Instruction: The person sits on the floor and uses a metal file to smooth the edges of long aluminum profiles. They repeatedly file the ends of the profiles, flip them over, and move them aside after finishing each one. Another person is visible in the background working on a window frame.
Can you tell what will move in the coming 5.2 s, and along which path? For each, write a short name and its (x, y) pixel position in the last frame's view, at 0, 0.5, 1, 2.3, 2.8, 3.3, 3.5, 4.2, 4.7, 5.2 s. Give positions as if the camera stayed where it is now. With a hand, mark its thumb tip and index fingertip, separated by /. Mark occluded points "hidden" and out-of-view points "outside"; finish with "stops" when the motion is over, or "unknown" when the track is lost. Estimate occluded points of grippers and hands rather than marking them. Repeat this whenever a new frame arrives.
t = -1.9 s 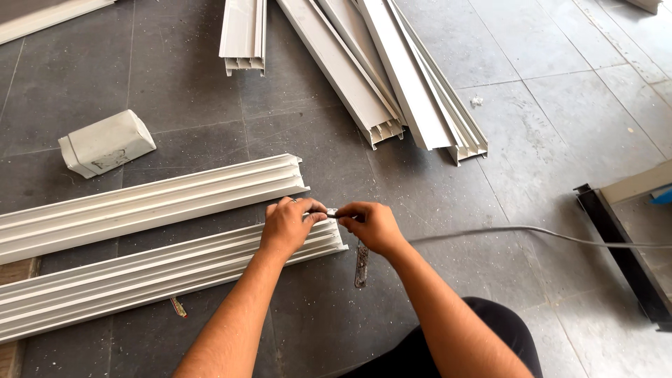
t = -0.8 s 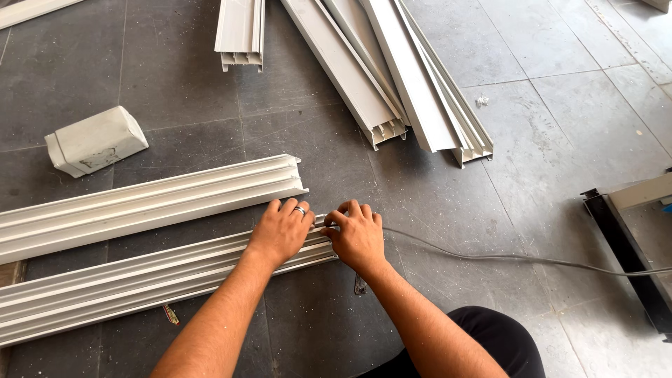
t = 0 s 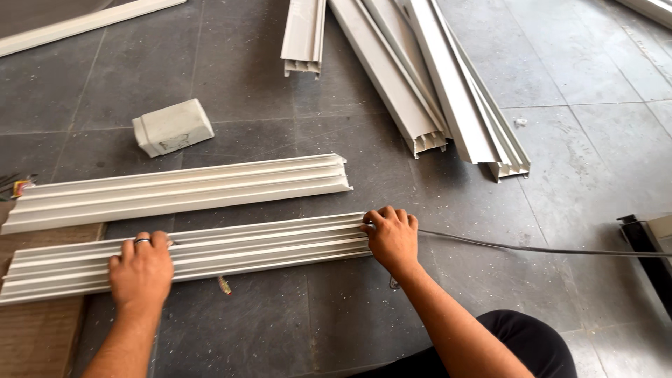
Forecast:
white grooved aluminum profile: (194, 255) (183, 257) (181, 262) (295, 256) (237, 254) (181, 273) (176, 271) (188, 272) (186, 271) (179, 274)
long gray seal strip: (525, 249) (458, 262) (449, 267) (527, 275) (508, 255) (477, 292) (473, 303) (461, 309) (453, 308) (462, 315)
left hand: (163, 250)/(155, 246) (158, 242)/(142, 247) (162, 247)/(153, 250) (159, 269)/(149, 267) (78, 270)/(35, 265) (247, 289)/(226, 242) (282, 285)/(260, 241) (295, 279)/(270, 239) stops
right hand: (361, 228)/(366, 221) (251, 248)/(254, 238) (250, 245)/(245, 237) (355, 241)/(351, 237) (300, 240)/(298, 230) (287, 248)/(290, 238) (362, 244)/(362, 234) (385, 241)/(385, 240) (396, 242)/(395, 239) (402, 240)/(404, 239)

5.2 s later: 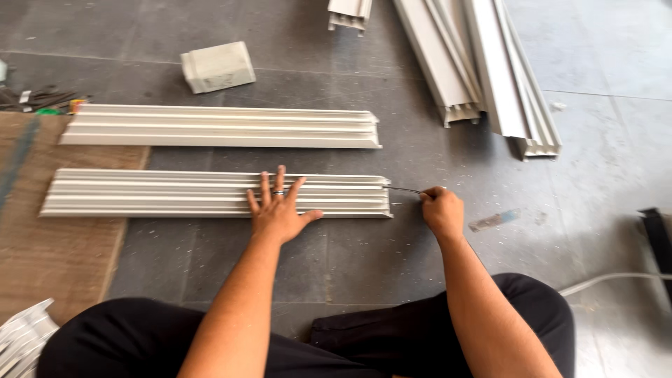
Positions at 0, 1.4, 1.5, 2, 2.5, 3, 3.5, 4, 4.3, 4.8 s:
white grooved aluminum profile: (218, 194) (210, 191) (212, 189) (233, 188) (240, 179) (238, 179) (234, 177) (215, 190) (207, 161) (32, 107)
long gray seal strip: (478, 257) (587, 286) (587, 286) (481, 257) (487, 256) (522, 264) (527, 262) (518, 265) stops
flat blue rusty metal blade: (495, 219) (423, 179) (423, 187) (394, 199) (389, 185) (384, 201) (381, 201) (419, 184) stops
left hand: (322, 213)/(300, 177) (320, 210)/(301, 176) (323, 209)/(303, 176) (394, 186)/(386, 177) (395, 182)/(390, 180) (395, 178)/(390, 175) (395, 173)/(389, 170) (262, 219)/(276, 162) (236, 183)/(219, 123) (25, 68)/outside
right hand: (425, 193)/(426, 193) (426, 182)/(423, 179) (424, 191)/(418, 191) (400, 207)/(399, 203) (391, 192)/(393, 191) (394, 207)/(395, 205) (394, 204)/(393, 201) (403, 211)/(427, 189) (386, 215)/(417, 186) (345, 241)/(379, 191)

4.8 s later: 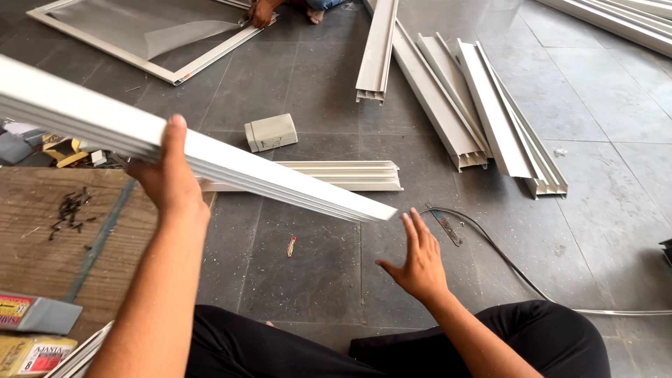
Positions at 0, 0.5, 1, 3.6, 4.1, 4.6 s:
white grooved aluminum profile: (178, 150) (229, 228) (252, 229) (305, 207) (273, 213) (268, 211)
long gray seal strip: (541, 293) (541, 293) (541, 293) hidden (495, 292) (485, 294)
left hand: (184, 126)/(136, 145) (201, 204)/(217, 229) (244, 238)/(227, 247) (381, 206)/(385, 207) (388, 224)/(397, 224) (394, 221)/(395, 221)
right hand: (380, 263)/(406, 216) (387, 240)/(395, 209) (406, 225)/(407, 211) unknown

